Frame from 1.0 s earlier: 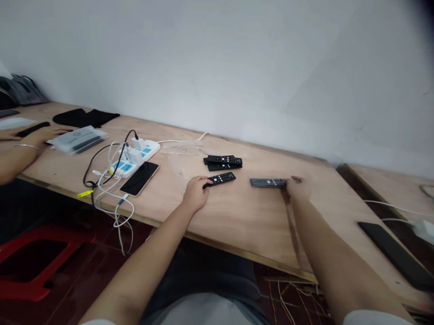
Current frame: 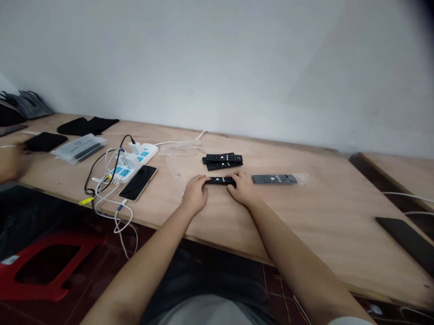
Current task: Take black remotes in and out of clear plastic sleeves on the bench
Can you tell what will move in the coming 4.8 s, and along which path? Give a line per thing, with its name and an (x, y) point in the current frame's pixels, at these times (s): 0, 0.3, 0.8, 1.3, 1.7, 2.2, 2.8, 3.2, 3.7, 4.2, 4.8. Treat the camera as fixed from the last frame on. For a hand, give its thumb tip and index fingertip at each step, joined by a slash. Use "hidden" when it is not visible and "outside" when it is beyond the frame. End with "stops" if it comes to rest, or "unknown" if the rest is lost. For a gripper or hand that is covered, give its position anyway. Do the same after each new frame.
black remote: (220, 181) (223, 179) (222, 180) (224, 179) (227, 176) (228, 175) (229, 175) (230, 175) (230, 173) (235, 169) (244, 170)
clear plastic sleeve: (177, 172) (176, 170) (177, 170) (181, 164) (183, 164) (186, 162) (187, 164) (187, 165) (199, 169) (202, 186) (200, 179)
left hand: (205, 188)/(211, 179) (195, 194)/(194, 183) (190, 189)/(188, 190) (202, 174)/(202, 177) (202, 180)/(200, 176) (201, 175)/(200, 176) (203, 174)/(201, 178) (201, 174)/(202, 175) (205, 181)/(204, 180) (176, 182)/(181, 181) (209, 182)/(208, 173)
right hand: (229, 184)/(226, 177) (234, 184)/(232, 177) (236, 186)/(232, 177) (238, 185)/(234, 176) (240, 183)/(236, 173) (240, 183)/(237, 173) (240, 183)/(237, 173) (240, 182)/(237, 172) (241, 181)/(239, 171) (244, 179)/(243, 169) (254, 177)/(253, 166)

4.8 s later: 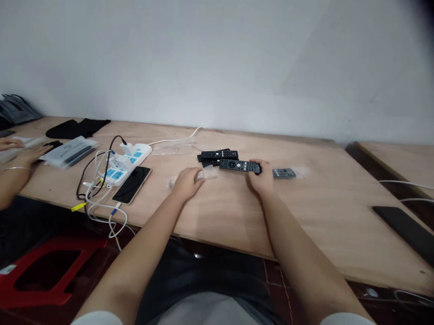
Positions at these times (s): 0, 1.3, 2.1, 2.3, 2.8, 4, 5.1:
black remote: (240, 165) (223, 174) (227, 171) (228, 171) (229, 170) (224, 176) (220, 175)
clear plastic sleeve: (197, 177) (181, 181) (181, 181) (182, 181) (181, 179) (185, 179) (198, 176)
left hand: (205, 180)/(204, 170) (207, 182)/(208, 172) (200, 178)/(203, 171) (199, 178)/(202, 171) (199, 174)/(201, 172) (212, 186)/(208, 169) (211, 184)/(206, 172)
right hand: (251, 172)/(249, 161) (237, 179)/(231, 168) (241, 177)/(236, 165) (242, 177)/(236, 166) (242, 176)/(235, 168) (237, 180)/(231, 171) (234, 180)/(229, 169)

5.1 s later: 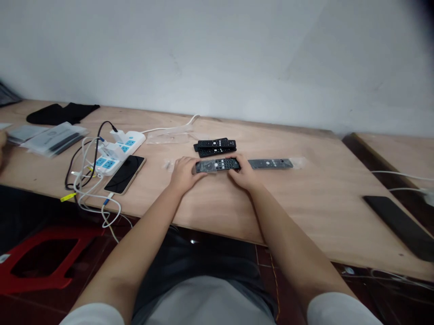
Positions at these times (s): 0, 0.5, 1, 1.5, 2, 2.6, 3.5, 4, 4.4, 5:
black remote: (217, 165) (207, 168) (206, 167) (206, 167) (215, 165) (215, 165) (223, 159) (251, 154) (253, 152) (256, 150)
clear plastic sleeve: (195, 166) (201, 169) (200, 169) (201, 169) (213, 166) (218, 164) (227, 157) (258, 154) (259, 153) (260, 150)
right hand: (231, 170)/(226, 158) (213, 172)/(217, 158) (216, 167)/(216, 162) (218, 165)/(216, 166) (239, 155)/(239, 157) (245, 153)/(247, 155) (225, 171)/(219, 157) (242, 159)/(249, 149) unknown

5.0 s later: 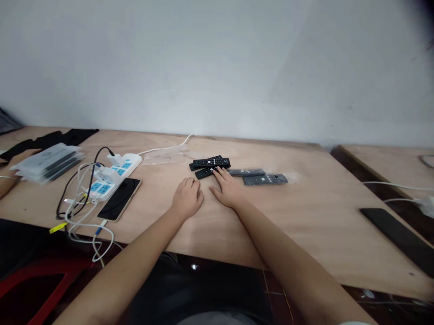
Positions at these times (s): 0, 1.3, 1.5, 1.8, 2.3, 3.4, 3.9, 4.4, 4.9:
black remote: (211, 172) (211, 174) (210, 174) (211, 168) (212, 163) (207, 172) (209, 169) (211, 172) (207, 175)
clear plastic sleeve: (167, 159) (167, 159) (167, 161) (166, 163) (173, 162) (174, 168) (171, 172) (175, 174) (179, 179)
left hand: (201, 191)/(201, 187) (192, 170)/(183, 165) (191, 169)/(183, 165) (189, 169)/(183, 169) (182, 168)/(184, 164) (196, 177)/(199, 172) (195, 174)/(197, 169) (200, 179)/(201, 171) (205, 184)/(200, 173)
right hand: (211, 187)/(213, 170) (216, 175)/(213, 169) (215, 175)/(212, 171) (216, 172)/(213, 167) (221, 168)/(219, 163) (210, 175)/(207, 169) (221, 167)/(223, 167) (213, 173)/(215, 170) (217, 173)/(216, 166)

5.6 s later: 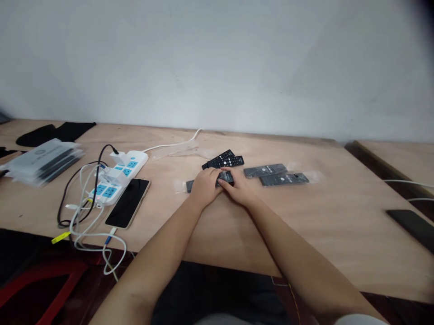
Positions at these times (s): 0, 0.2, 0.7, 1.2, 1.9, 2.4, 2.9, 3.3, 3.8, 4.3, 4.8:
black remote: (212, 181) (216, 177) (224, 173) (225, 175) (228, 176) (229, 175) (225, 169) (228, 171) (247, 165) (272, 164) (274, 163)
clear plastic sleeve: (205, 182) (212, 178) (221, 174) (224, 176) (228, 176) (232, 174) (229, 167) (233, 169) (252, 163) (278, 163) (281, 161)
left hand: (224, 183)/(222, 173) (225, 183)/(218, 172) (224, 183)/(219, 171) (221, 183)/(216, 171) (221, 185)/(214, 174) (221, 184)/(212, 175) (219, 178)/(212, 173) (219, 179)/(213, 176) (220, 181)/(210, 166) (219, 182)/(213, 167) (220, 184)/(214, 169)
right hand: (220, 180)/(220, 169) (227, 175)/(227, 167) (236, 169)/(233, 165) (238, 168)/(234, 163) (245, 166)/(241, 166) (253, 163)/(247, 169) (242, 167)/(241, 174) (227, 184)/(223, 169) (248, 167)/(247, 158) (265, 163)/(271, 158) (267, 166)/(271, 157)

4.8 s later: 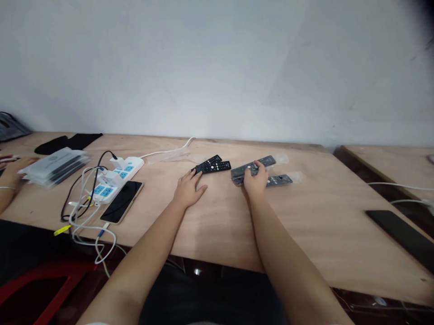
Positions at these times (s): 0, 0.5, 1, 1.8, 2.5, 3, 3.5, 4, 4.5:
black remote: (254, 166) (244, 170) (239, 168) stops
clear plastic sleeve: (259, 164) (250, 168) (244, 166) stops
black remote: (214, 167) (214, 167) (215, 167) (214, 168) (209, 171) (204, 175) (208, 172) (213, 175) (217, 172)
left hand: (206, 186)/(201, 172) (206, 187)/(201, 173) (205, 187)/(203, 173) (205, 188)/(204, 180) (208, 190)/(210, 181) (198, 180)/(201, 178) (199, 179)/(198, 176) (196, 175)/(194, 170) (201, 178)/(202, 174)
right hand: (248, 170)/(254, 161) (238, 171)/(237, 166) (219, 181)/(219, 166) (210, 184)/(211, 172) (209, 186)/(207, 175) (213, 182)/(211, 173) (213, 179)/(209, 171) (216, 174)/(214, 171) (219, 173)/(217, 169)

